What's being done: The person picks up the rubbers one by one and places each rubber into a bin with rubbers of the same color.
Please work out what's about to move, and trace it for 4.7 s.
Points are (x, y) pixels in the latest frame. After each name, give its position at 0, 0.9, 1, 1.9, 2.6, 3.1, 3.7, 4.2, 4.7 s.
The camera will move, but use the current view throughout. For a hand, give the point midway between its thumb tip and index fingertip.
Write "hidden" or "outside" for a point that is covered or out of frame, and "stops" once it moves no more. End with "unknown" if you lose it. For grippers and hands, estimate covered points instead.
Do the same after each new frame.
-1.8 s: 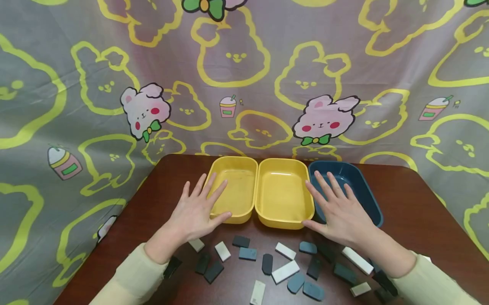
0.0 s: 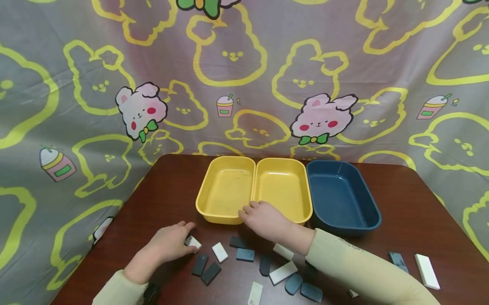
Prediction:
small white rubber: (193, 243) (185, 230) (183, 223) (222, 174) (227, 180) (225, 179) stops
left hand: (194, 241) (185, 233) (184, 225) (222, 175) (221, 179) (222, 180) (221, 167) (198, 185) (198, 240)

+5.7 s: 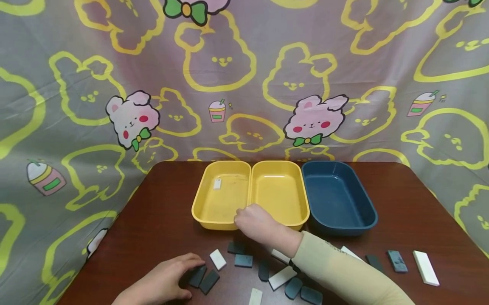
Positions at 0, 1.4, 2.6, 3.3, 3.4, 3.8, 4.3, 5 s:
black rectangular rubber: (198, 276) (201, 243) (257, 181) (266, 188) (266, 189) (265, 188) (266, 186) (262, 183)
left hand: (199, 284) (201, 246) (256, 185) (262, 186) (262, 187) (261, 186) (261, 184) (265, 174)
right hand: (238, 222) (275, 217) (299, 229) stops

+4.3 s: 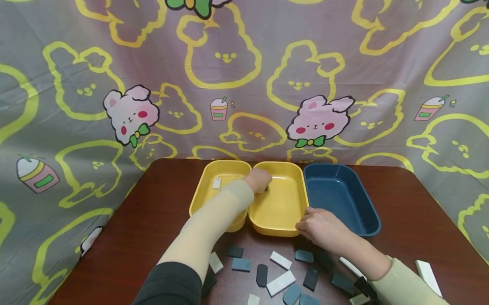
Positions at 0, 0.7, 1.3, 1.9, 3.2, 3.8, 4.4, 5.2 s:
small white rubber: (215, 263) (215, 263) (215, 263) (215, 263) (213, 259) (209, 256) (213, 210) (234, 178)
left hand: (262, 185) (266, 175) (216, 190) (205, 251) (213, 263) (211, 262) (214, 214) (232, 179)
right hand: (299, 234) (300, 234) (300, 234) (298, 235) (299, 235) (288, 228) (250, 229) (248, 232)

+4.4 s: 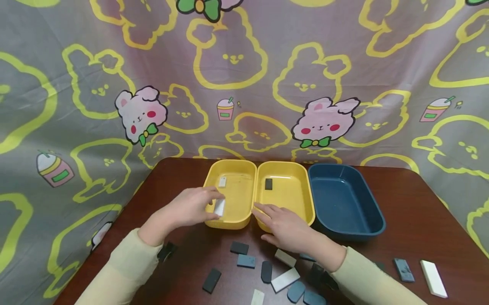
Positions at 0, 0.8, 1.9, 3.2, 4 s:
small white rubber: (219, 207) (239, 177) (237, 183) stops
left hand: (221, 211) (237, 178) (233, 182) (224, 187) (217, 263)

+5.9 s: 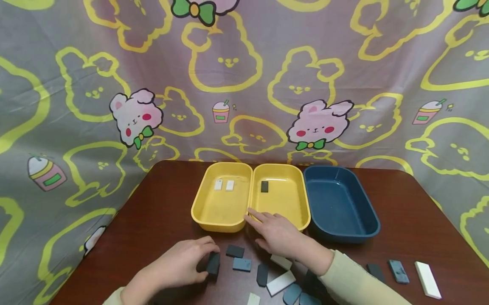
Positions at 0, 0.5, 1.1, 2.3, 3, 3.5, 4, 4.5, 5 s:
black rectangular rubber: (213, 263) (221, 224) (259, 184) (279, 189) (276, 185) stops
left hand: (214, 267) (222, 227) (259, 187) (278, 183) (272, 177) (266, 181) (254, 221) (239, 265) (235, 266)
right hand: (249, 230) (273, 222) (298, 232) stops

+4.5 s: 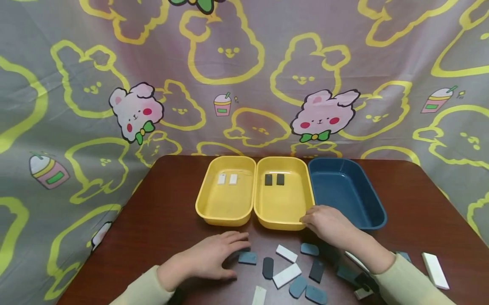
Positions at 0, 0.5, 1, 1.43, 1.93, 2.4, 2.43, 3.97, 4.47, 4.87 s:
black rectangular rubber: (238, 249) (236, 253) (234, 256) (231, 253) (236, 236) (252, 203) (253, 202) hidden hidden (293, 181)
left hand: (244, 260) (241, 260) (237, 258) (235, 255) (238, 238) (254, 207) (256, 205) unknown

